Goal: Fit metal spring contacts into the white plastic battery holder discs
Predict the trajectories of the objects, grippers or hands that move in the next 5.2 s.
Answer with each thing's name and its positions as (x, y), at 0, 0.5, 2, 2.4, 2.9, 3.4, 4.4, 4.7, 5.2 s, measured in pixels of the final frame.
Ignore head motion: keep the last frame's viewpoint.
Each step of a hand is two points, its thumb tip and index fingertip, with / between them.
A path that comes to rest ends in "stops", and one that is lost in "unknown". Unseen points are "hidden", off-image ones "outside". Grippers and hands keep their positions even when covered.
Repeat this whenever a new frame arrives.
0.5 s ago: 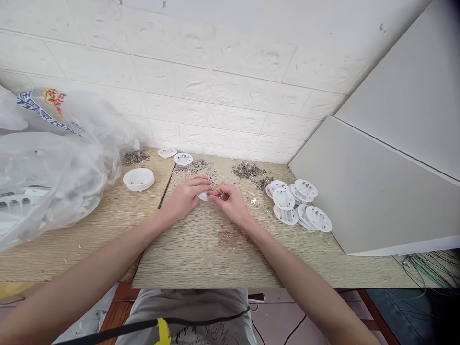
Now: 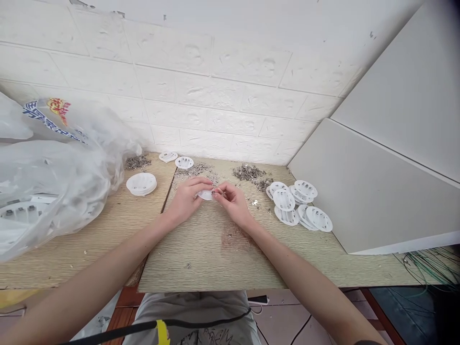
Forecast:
white plastic battery holder disc: (206, 195) (207, 197) (210, 198) (212, 198) (212, 198) (212, 201) (210, 201) (209, 202) (208, 206)
left hand: (201, 191)/(214, 190) (204, 192)/(216, 192) (219, 198)/(220, 188) (221, 192)/(218, 195) (219, 189)/(218, 195) (220, 192)/(217, 195) (219, 192)/(215, 197) (216, 193)/(216, 197) (209, 194)/(211, 195)
right hand: (212, 193)/(216, 196) (216, 197)/(213, 199) (222, 192)/(218, 193) (221, 191)/(218, 192) (217, 190)/(216, 194) (216, 191)/(217, 197) (214, 193)/(214, 194) (215, 195)/(215, 197) (214, 198)/(213, 200)

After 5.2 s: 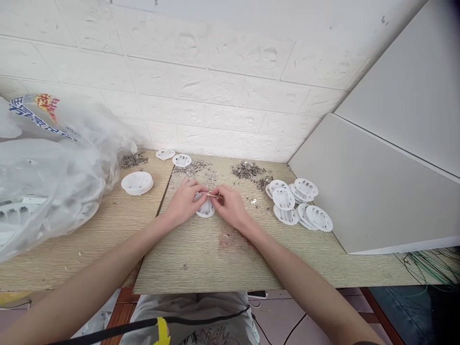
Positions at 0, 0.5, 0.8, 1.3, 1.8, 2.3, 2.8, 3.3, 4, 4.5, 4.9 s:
left hand: (207, 193)/(209, 194) (203, 188)/(208, 184) (214, 216)/(235, 205) unknown
right hand: (212, 197)/(210, 199) (213, 195)/(210, 189) (191, 217)/(195, 185) unknown

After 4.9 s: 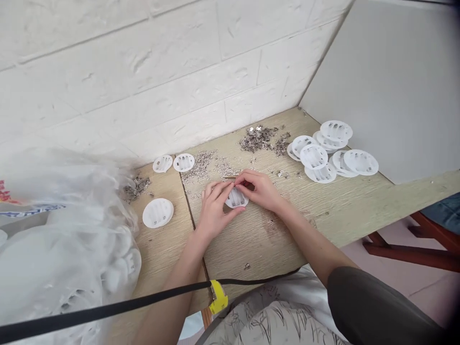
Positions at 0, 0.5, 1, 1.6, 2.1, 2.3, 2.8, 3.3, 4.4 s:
white plastic battery holder disc: (236, 196) (236, 197) (235, 196) (235, 196) (234, 195) (228, 194) (234, 198) (232, 205) (228, 202)
left hand: (244, 206)/(238, 183) (245, 208)/(239, 183) (245, 208)/(237, 181) (248, 209)/(237, 180) (242, 206)/(221, 173) (232, 197)/(218, 175) (238, 198)/(233, 182) (235, 194)/(234, 194) (233, 194)/(232, 191)
right hand: (238, 185)/(235, 188) (238, 184)/(236, 188) (238, 185)/(236, 187) (239, 184)/(237, 187) (237, 187)/(236, 189) (235, 188)/(231, 191) (234, 188)/(237, 185) (231, 194)/(235, 191) (233, 193)/(235, 190)

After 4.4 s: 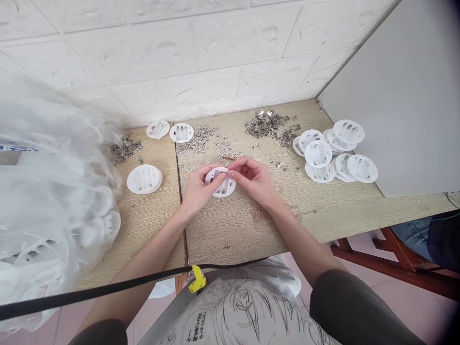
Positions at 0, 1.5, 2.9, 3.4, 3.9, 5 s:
white plastic battery holder disc: (221, 181) (223, 182) (222, 189) (221, 188) (224, 194) (223, 197)
left hand: (228, 175)/(227, 171) (226, 175)/(229, 171) (220, 180)/(222, 179) (220, 180)/(221, 178) (221, 185)/(222, 186) (220, 189)/(219, 187)
right hand: (228, 172)/(231, 171) (228, 176)/(228, 173) (228, 182)/(229, 183) (226, 181)/(224, 177) (230, 187)/(228, 186) (230, 190)/(229, 190)

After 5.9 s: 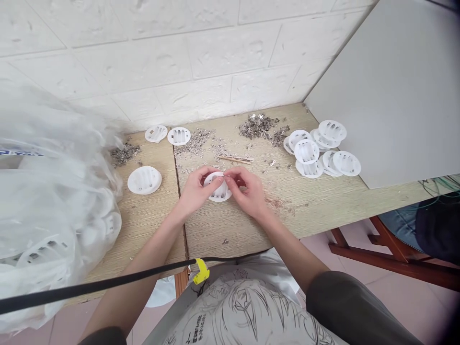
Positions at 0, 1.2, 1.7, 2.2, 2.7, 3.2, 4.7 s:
white plastic battery holder disc: (218, 186) (210, 176) stops
left hand: (225, 178)/(223, 176) (214, 167)/(212, 167) (215, 168)/(213, 167) stops
right hand: (226, 178)/(222, 177) (234, 158)/(230, 157) (236, 154)/(233, 157) (227, 160)/(227, 159) (229, 155)/(228, 159) (220, 167)/(214, 167) (218, 167)/(214, 169)

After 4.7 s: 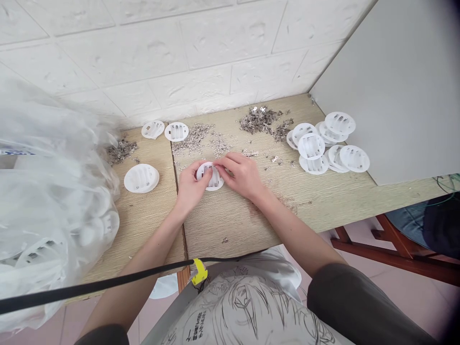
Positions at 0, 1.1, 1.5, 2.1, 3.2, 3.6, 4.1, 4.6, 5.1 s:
white plastic battery holder disc: (211, 175) (212, 177) (212, 176) (212, 179) (212, 177) (211, 174) (210, 171) (211, 160) (207, 163)
thin metal pick tool: (237, 159) (237, 161) (237, 161) (236, 162) (236, 161) (237, 159) (231, 159) (233, 156) (228, 163)
left hand: (214, 168)/(214, 166) (215, 170)/(215, 168) (213, 169)/(215, 167) (213, 171)/(217, 168) (214, 170)/(217, 169) (214, 166)/(212, 161) (213, 163)/(205, 151) (207, 158)/(208, 149) (201, 154)/(204, 154)
right hand: (217, 164)/(213, 166) (218, 167)/(215, 170) (217, 167)/(215, 170) (220, 167)/(220, 174) (221, 171)/(219, 174) (222, 165)/(217, 164) (216, 162)/(217, 158) (218, 158)/(220, 158) (219, 165)/(214, 165)

